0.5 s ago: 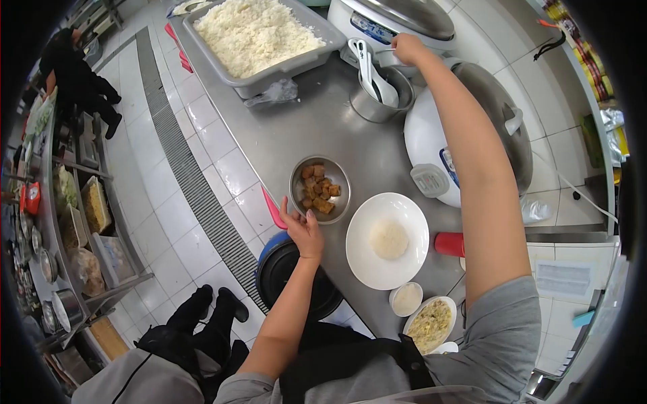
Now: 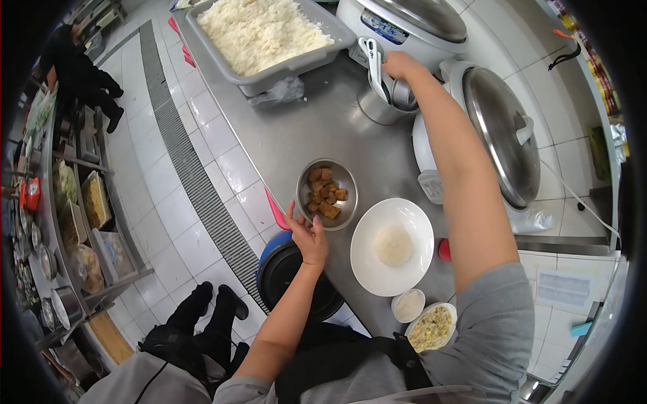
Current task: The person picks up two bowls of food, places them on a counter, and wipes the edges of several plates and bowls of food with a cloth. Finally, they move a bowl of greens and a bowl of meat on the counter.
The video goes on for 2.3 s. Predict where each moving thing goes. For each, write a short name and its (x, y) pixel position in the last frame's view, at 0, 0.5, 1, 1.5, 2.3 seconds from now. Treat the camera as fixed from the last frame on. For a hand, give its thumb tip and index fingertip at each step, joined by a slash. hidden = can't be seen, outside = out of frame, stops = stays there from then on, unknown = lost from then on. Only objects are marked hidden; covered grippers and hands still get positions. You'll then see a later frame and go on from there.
right hand: (388, 68)/(389, 67) (394, 75)/(394, 76) (389, 73)/(396, 74) (400, 70)/(402, 69) (399, 55)/(401, 57)

